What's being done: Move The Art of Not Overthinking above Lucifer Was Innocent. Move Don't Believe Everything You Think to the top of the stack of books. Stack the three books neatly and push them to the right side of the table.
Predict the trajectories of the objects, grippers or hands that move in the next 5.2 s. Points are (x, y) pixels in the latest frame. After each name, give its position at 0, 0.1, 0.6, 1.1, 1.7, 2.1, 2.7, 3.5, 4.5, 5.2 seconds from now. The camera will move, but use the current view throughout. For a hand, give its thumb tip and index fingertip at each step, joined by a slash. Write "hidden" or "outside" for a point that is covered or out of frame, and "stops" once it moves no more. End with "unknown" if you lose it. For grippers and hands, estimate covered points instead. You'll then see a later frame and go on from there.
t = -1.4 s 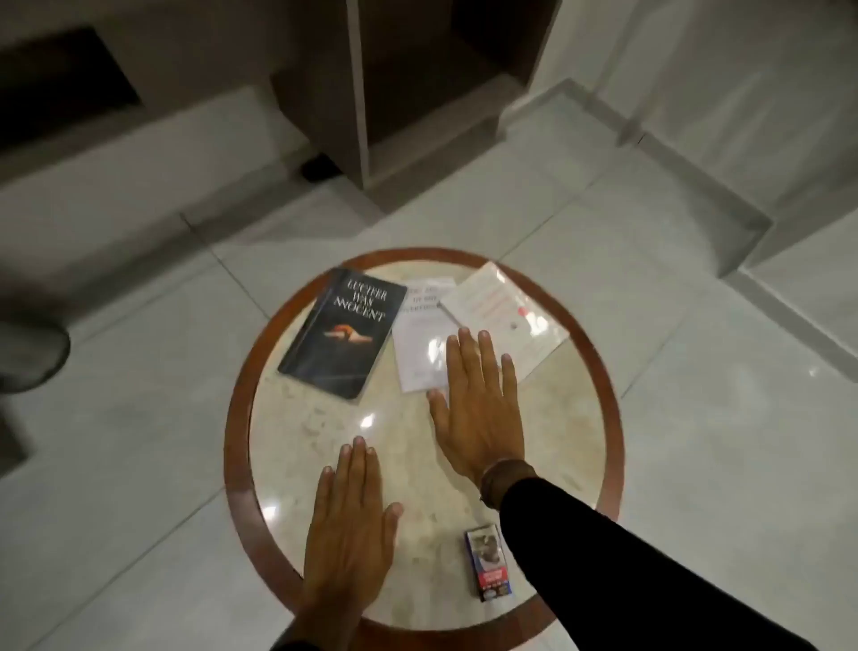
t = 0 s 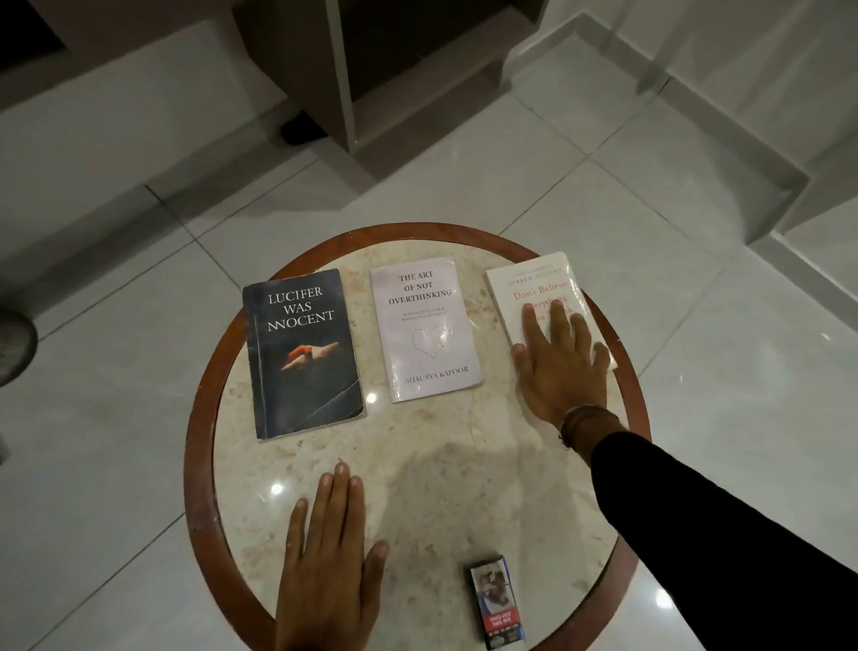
black Lucifer Was Innocent book: (303, 353) (303, 353) (303, 353) (303, 353) (303, 353) (303, 353) (303, 353) (303, 353) (303, 353) (276, 271)
pale pink The Art of Not Overthinking book: (426, 329) (426, 329) (419, 328) (420, 330) (314, 340) (299, 348) (299, 348) (299, 348) hidden (290, 287)
white Don't Believe Everything You Think book: (548, 313) (548, 313) (548, 313) (548, 313) (548, 313) (548, 313) (530, 323) (362, 300) (290, 343) (283, 318)
left hand: (385, 530)/(350, 487) (385, 532)/(352, 485) (382, 541)/(355, 476) (377, 537)/(355, 478) (378, 537)/(355, 478) (377, 539)/(356, 480) (375, 543)/(350, 484) (377, 539)/(352, 480) (269, 402)/(231, 389) (247, 347)/(223, 307)
right hand: (520, 347)/(535, 311) (510, 338)/(530, 308) (396, 360)/(473, 337) (408, 354)/(455, 335) (353, 342)/(358, 336) (381, 327)/(401, 321) (508, 351)/(580, 344) (403, 326)/(407, 307) (313, 330)/(357, 316) (321, 327)/(331, 289)

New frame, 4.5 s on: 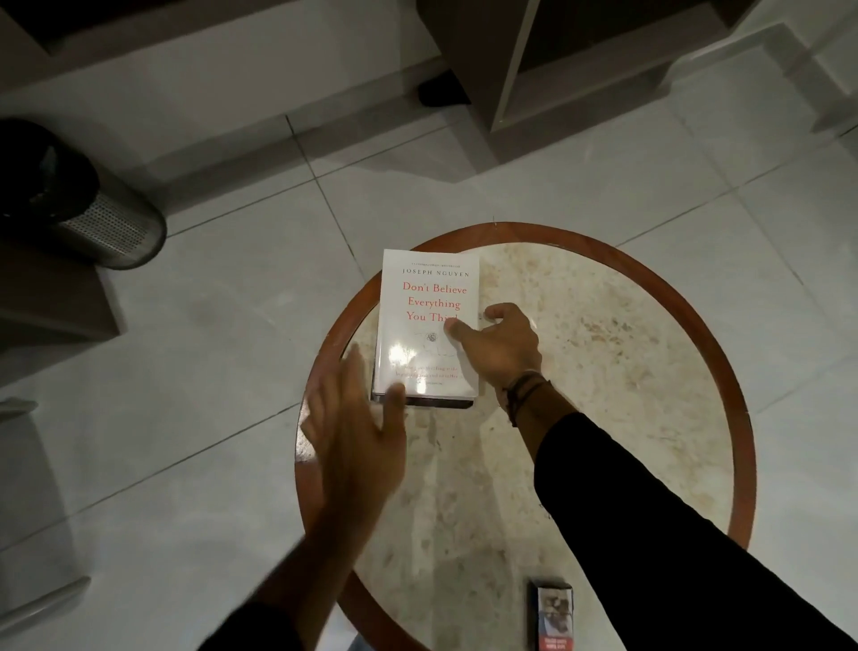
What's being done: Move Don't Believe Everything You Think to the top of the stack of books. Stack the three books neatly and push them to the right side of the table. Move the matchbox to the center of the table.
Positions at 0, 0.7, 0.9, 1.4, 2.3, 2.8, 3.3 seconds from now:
black Lucifer Was Innocent book: (432, 401) (452, 260) (445, 300) (505, 266) (704, 391) (625, 439) (625, 439)
pale pink The Art of Not Overthinking book: hidden (454, 274) (445, 317) (504, 281) hidden hidden hidden
white Don't Believe Everything You Think book: (429, 323) (454, 311) (446, 337) (496, 349) (685, 468) stops
small red and blue matchbox: (554, 619) (554, 619) (554, 619) (554, 619) (554, 619) (554, 619) (495, 512)
left hand: (399, 374)/(363, 349) (407, 324)/(391, 278) (404, 337)/(385, 301) (477, 366)/(455, 314) (659, 471)/(629, 421) (400, 492)/(379, 434) (372, 478)/(361, 422)
right hand: (448, 316)/(485, 310) (472, 322)/(488, 285) (471, 333)/(481, 303) (535, 372)/(554, 337) (717, 481)/(740, 500) (566, 640)/(586, 619) (475, 532)/(501, 497)

